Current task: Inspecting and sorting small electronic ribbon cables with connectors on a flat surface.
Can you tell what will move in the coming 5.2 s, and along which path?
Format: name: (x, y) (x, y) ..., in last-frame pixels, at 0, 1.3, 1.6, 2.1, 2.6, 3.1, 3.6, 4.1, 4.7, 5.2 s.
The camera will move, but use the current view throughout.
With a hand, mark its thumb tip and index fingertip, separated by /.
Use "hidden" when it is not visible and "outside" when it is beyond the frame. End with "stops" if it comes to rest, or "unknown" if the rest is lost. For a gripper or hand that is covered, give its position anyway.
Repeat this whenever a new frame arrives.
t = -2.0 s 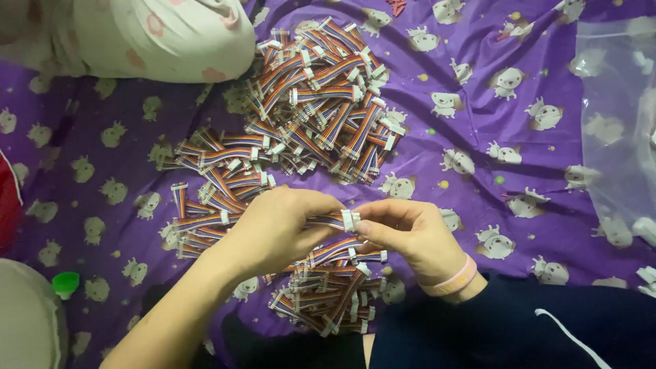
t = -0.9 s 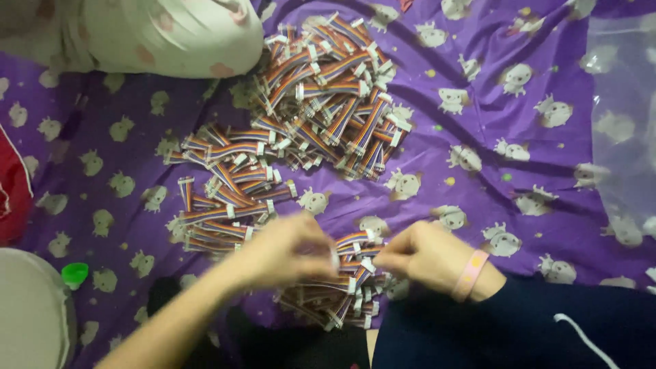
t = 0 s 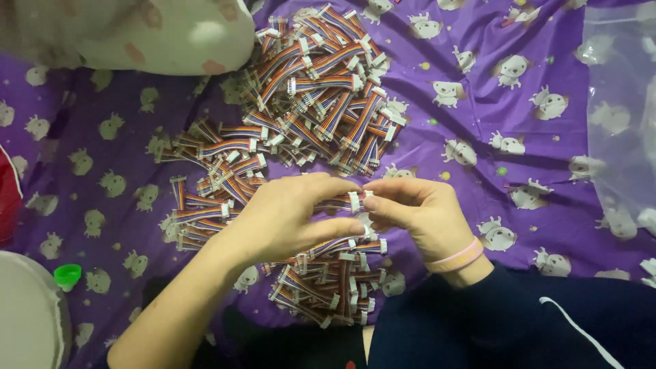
rainbow ribbon cables with white connectors: hidden (269, 183) (297, 178) (334, 205) (342, 214) (324, 276) hidden hidden hidden hidden
rainbow ribbon cable with white connector: hidden hidden hidden hidden hidden hidden (336, 202) (345, 177) (347, 172) (348, 168)
left hand: (360, 223)/(358, 191) (268, 199)/(270, 181) (304, 189)/(309, 179) (359, 218)/(356, 193) (361, 221)/(364, 211) (340, 304)/(347, 279) (362, 208)/(344, 219) (375, 174)/(369, 189) (370, 170)/(374, 177) (368, 165)/(371, 170)
right hand: (364, 200)/(365, 187) (374, 224)/(367, 218) (368, 204)/(365, 189) (368, 198)/(364, 188) (366, 210)/(364, 201) (371, 227)/(360, 205) (368, 213)/(363, 201) (378, 186)/(368, 167) (371, 188)/(355, 173) (373, 183)/(364, 181)

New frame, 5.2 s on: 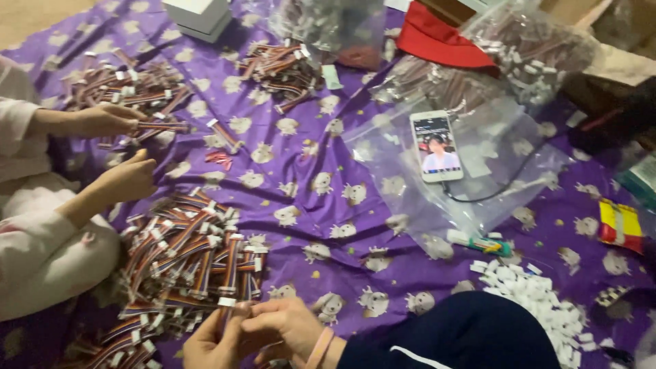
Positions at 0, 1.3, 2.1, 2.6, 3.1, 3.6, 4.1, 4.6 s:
rainbow ribbon cable with white connector: (222, 320) (221, 335) hidden hidden hidden hidden hidden hidden
rainbow ribbon cables with white connectors: hidden hidden outside outside (230, 361) (235, 356) (233, 368) outside
left hand: (244, 305)/(251, 305) (242, 312)/(250, 330) outside outside/(198, 365) (242, 348)/(248, 329) (241, 349)/(248, 319) (240, 358)/(246, 332) outside/(256, 349)
right hand: (242, 325)/(236, 326) (244, 325)/(237, 330) (260, 307)/(266, 275) (249, 349)/(244, 338) (249, 330)/(250, 328) (254, 328)/(258, 330) (250, 336)/(255, 342) (251, 360)/outside

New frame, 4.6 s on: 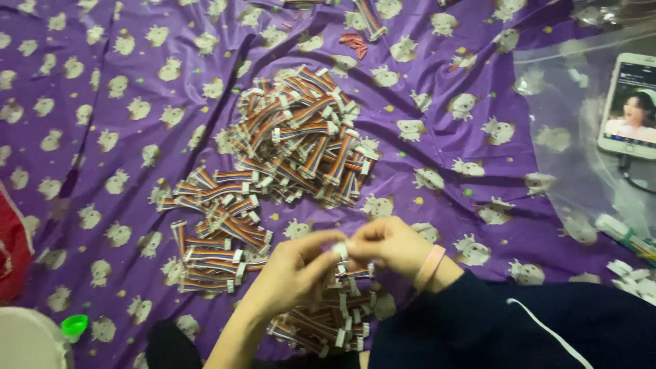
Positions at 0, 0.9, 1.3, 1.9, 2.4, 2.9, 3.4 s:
rainbow ribbon cables with white connectors: hidden (244, 228) (297, 224) (318, 247) (319, 250) (329, 287) hidden
rainbow ribbon cable with white connector: hidden hidden hidden (262, 233) (262, 233) (262, 233) (285, 236)
left hand: (339, 254)/(350, 241) (254, 242)/(259, 230) (320, 233)/(324, 220) (331, 245)/(342, 217) (331, 248)/(342, 231) (346, 285)/(351, 275) (291, 248)/(292, 242)
right hand: (342, 248)/(344, 258) (340, 240)/(332, 239) (329, 229)/(325, 223) (337, 232)/(333, 239) (336, 236)/(331, 245) (363, 235)/(371, 255) (338, 236)/(333, 209)

